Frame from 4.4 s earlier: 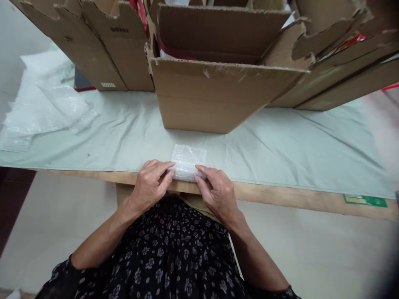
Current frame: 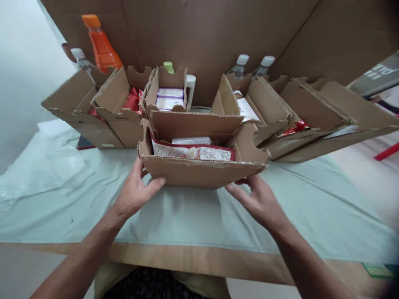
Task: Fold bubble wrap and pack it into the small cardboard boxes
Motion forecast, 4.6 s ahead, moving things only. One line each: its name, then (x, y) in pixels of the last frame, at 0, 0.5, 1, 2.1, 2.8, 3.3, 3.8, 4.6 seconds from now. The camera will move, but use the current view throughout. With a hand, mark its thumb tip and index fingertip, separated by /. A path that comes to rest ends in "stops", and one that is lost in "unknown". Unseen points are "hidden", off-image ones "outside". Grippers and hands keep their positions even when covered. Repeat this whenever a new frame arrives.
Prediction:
cardboard box with red-and-white pouch: (196, 158) (147, 195) (192, 176) (205, 149) (207, 115) (206, 100) stops
left hand: (164, 176)/(154, 154) (137, 223)/(130, 215) (179, 248)/(155, 210) (213, 231)/(210, 193) (213, 177)/(211, 151) (173, 200)/(182, 190) (151, 173)/(153, 171) (151, 188)/(155, 171)
right hand: (227, 181)/(229, 172) (195, 223)/(195, 196) (240, 170)/(226, 154) (227, 155)/(214, 152) (233, 153)/(222, 152) (199, 160)/(200, 149) (174, 123)/(169, 100) unknown

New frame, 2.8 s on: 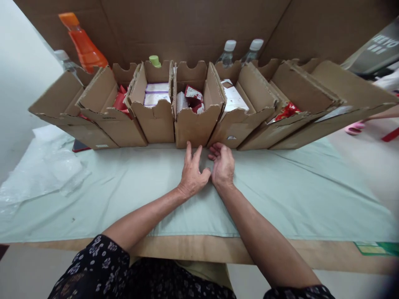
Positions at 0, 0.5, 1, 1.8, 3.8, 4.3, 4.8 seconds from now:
cardboard box with red-and-white pouch: (196, 108) (196, 92) stops
cardboard box with white-and-purple packs: (154, 106) (154, 106) (154, 106) hidden (219, 146) stops
bubble wrap sheet: hidden hidden hidden hidden hidden (26, 190) (59, 249)
left hand: (207, 169)/(203, 144) (168, 193)/(176, 184) (143, 169)/(146, 167) (144, 184)/(148, 167) (134, 185)/(136, 175) (35, 186)/(38, 179) outside/(20, 283)
right hand: (224, 144)/(215, 144) (190, 154)/(191, 142) (159, 118)/(153, 96) unknown

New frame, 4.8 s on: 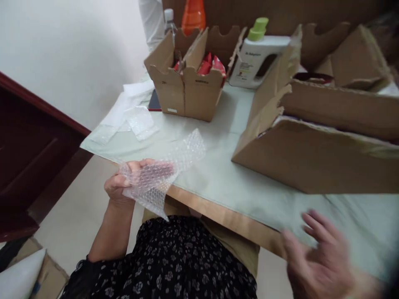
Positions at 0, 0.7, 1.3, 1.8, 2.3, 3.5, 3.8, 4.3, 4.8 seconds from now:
bubble wrap sheet: (161, 173) (228, 206) (238, 199) (235, 202) (244, 211) (242, 207) (237, 205) (240, 207) (250, 222)
left hand: (132, 174)/(138, 182) (213, 170)/(212, 173) (229, 205)/(243, 194) (227, 211)/(237, 192) (208, 211)/(218, 193) (210, 194)/(220, 172) (228, 227)/(240, 211) (217, 197)/(227, 186) (222, 193)/(228, 195)

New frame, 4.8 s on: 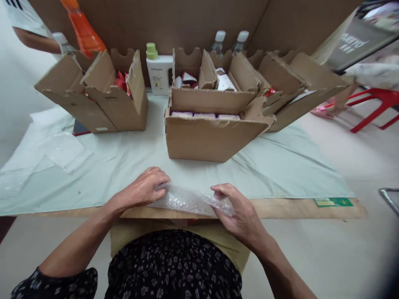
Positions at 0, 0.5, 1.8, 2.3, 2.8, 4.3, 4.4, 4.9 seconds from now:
cardboard box with white-and-purple packs: (212, 127) (212, 127) (212, 127) (212, 127) (212, 127) (139, 136) (143, 134) (142, 125)
bubble wrap sheet: (189, 200) (190, 195) (215, 120) (217, 122) (158, 76) stops
left hand: (164, 188)/(171, 187) (158, 182)/(159, 182) (196, 85)/(182, 98) (199, 82)/(193, 105) (164, 132)/(155, 109) (158, 194)/(133, 171) (162, 195)/(135, 170) (174, 200)/(150, 173)
right hand: (216, 200)/(210, 192) (220, 188)/(220, 189) (238, 97)/(257, 114) (269, 61)/(265, 86) unknown

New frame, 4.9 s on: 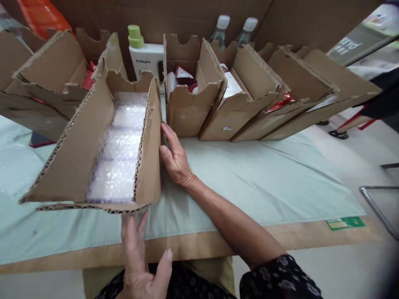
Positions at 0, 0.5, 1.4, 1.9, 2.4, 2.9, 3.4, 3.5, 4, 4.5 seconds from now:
cardboard box with white-and-purple packs: (109, 149) (116, 131) (133, 77) stops
cardboard box with red snack packets: (65, 75) (65, 75) (65, 75) (65, 75) (25, 115) (144, 193) (176, 150) (178, 142) (178, 139) (171, 138)
long bubble wrap sheet: (16, 166) (16, 166) (16, 166) (16, 166) (16, 166) (16, 166) (16, 166) (16, 166) (16, 166) (5, 162)
left hand: (165, 241)/(129, 214) (152, 214)/(123, 188) (166, 171)/(166, 147) (110, 168)/(112, 164) (73, 164)/(74, 160) (102, 201)/(96, 178) (137, 189)/(129, 168) (140, 187)/(128, 163) (106, 194)/(99, 176) (29, 174)/(31, 171)
right hand: (161, 147)/(158, 122) (165, 144)/(160, 133) (178, 135)/(174, 135) (127, 141)/(118, 126) (82, 130)/(74, 135) (241, 186)/(247, 159) (206, 179)/(206, 175) (206, 173)/(205, 169) (203, 173)/(207, 170) (202, 172)/(207, 169)

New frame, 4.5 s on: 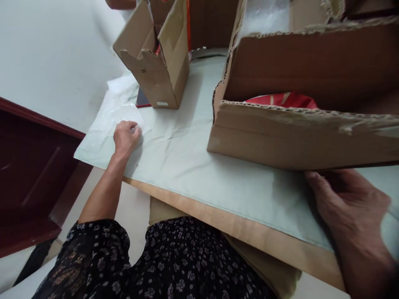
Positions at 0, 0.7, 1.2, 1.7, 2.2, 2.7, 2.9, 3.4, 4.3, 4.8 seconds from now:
long bubble wrap sheet: (127, 118) (118, 129) (178, 239) (186, 236) (250, 192) (247, 189) (248, 188) (304, 232) (251, 213) (255, 214)
left hand: (137, 129)/(137, 128) (115, 121)/(116, 121) (154, 295)/(150, 261) (83, 167)/(110, 156) (179, 157)/(174, 141) (199, 187)/(208, 171) (199, 182)/(205, 178) (211, 185)/(220, 171) (193, 161)/(196, 151) (241, 223)/(258, 196)
right hand: (304, 174)/(310, 172) (309, 175)/(311, 170) (234, 246)/(246, 190) outside/(281, 292) (362, 211)/(364, 199) (297, 230)/(302, 206) (312, 231)/(303, 221) outside (351, 201)/(344, 204) (248, 215)/(256, 185)

